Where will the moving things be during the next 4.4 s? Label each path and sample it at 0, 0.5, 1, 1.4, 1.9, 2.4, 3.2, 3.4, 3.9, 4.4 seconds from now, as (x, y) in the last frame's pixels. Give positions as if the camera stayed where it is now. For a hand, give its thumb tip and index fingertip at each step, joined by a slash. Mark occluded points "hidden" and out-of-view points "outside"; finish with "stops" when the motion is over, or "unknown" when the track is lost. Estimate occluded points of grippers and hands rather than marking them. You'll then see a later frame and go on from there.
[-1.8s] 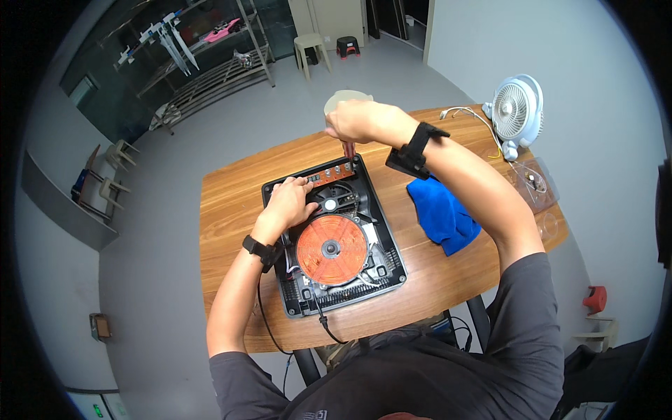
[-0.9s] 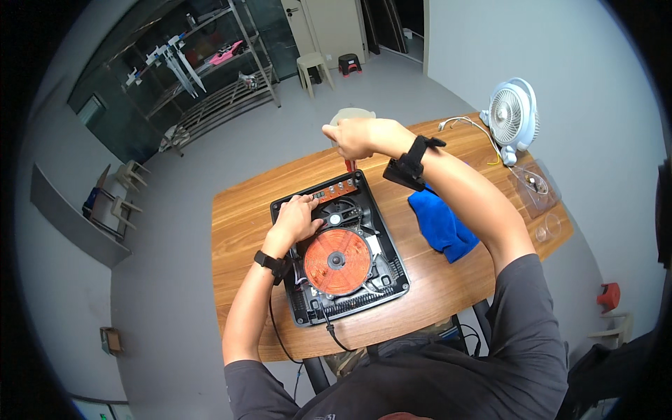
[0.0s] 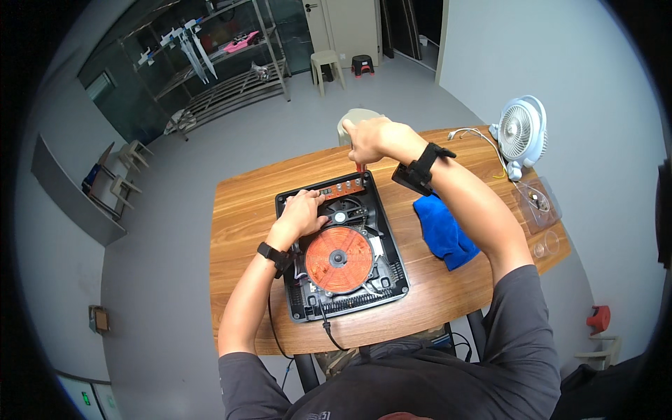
right hand: (347, 147)/(360, 140) (351, 144)/(358, 131) (356, 144)/(371, 139) (360, 146)/(368, 132) (357, 147)/(368, 134) (358, 149)/(365, 139) (357, 155)/(366, 145) (357, 158)/(368, 145) (352, 155)/(368, 161) (364, 153)/(379, 152)

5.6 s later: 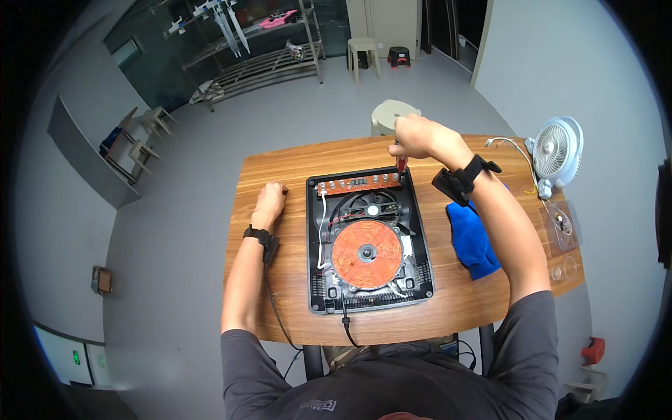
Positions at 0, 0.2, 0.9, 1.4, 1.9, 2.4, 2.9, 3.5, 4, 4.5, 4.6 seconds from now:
screwdriver with stars-and-stripes handle: (401, 162) (400, 163) (401, 169) (381, 180) (390, 189) (394, 188) (399, 186) (405, 189) (431, 156) (421, 153) (418, 151)
left hand: (280, 193)/(283, 190) (280, 192)/(281, 192) (317, 196)/(317, 193) (322, 193)/(324, 191) (329, 201)/(331, 197) (332, 199)/(333, 195) (335, 197)/(336, 192) (344, 200)/(345, 196) (358, 205)/(354, 184) (372, 217)/(366, 199) (372, 218)/(363, 204)
right hand: (393, 150)/(408, 146) (392, 151)/(406, 149) (394, 157)/(408, 156) (392, 172)/(392, 164) (407, 188)/(402, 180) (411, 186)/(404, 180) (418, 182)/(409, 179) (423, 183)/(413, 181) (445, 154)/(445, 148) (428, 147)/(431, 139) (423, 145)/(426, 138)

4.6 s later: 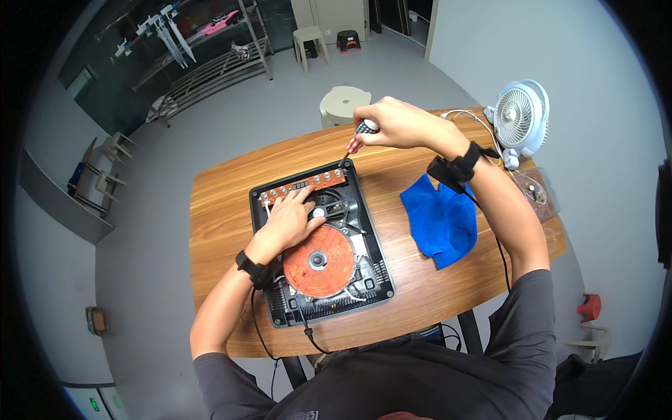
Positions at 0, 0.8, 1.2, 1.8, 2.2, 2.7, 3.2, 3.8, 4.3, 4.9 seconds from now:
screwdriver with stars-and-stripes handle: (355, 144) (346, 146) (340, 147) (333, 146) (335, 143) (344, 145) (339, 144) stops
right hand: (359, 136)/(363, 127) (346, 141)/(348, 127) (333, 140)/(341, 120) (319, 129)/(334, 130) (319, 127)/(322, 115) (342, 134)/(347, 109) (328, 126)/(341, 119) (327, 125)/(343, 124) (320, 127)/(336, 118) (337, 128)/(344, 134)

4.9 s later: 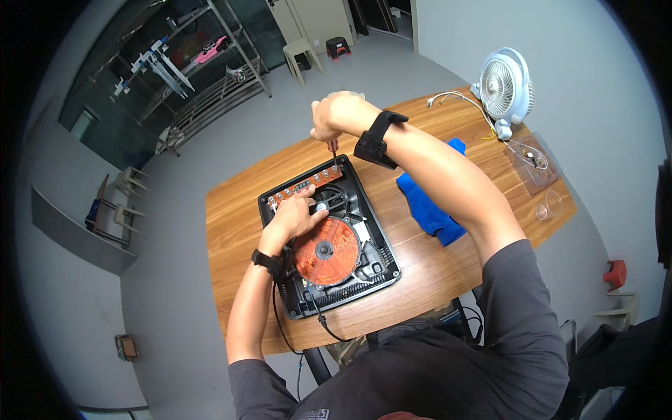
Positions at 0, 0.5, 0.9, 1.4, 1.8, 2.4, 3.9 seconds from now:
screwdriver with stars-and-stripes handle: (333, 145) (333, 144) (328, 143) (328, 146) (333, 142) (336, 144) (316, 202)
left hand: (324, 212)/(313, 201) (325, 212)/(313, 202) (325, 213)/(312, 200) (326, 213)/(313, 202) (326, 214)/(315, 202) (315, 211)/(311, 203) (307, 246)/(302, 227)
right hand: (327, 127)/(335, 132) (315, 130)/(327, 121) (312, 129)/(326, 122) (313, 136)/(318, 126) (319, 130)/(331, 125) (326, 132)/(339, 126) (321, 198)/(330, 181)

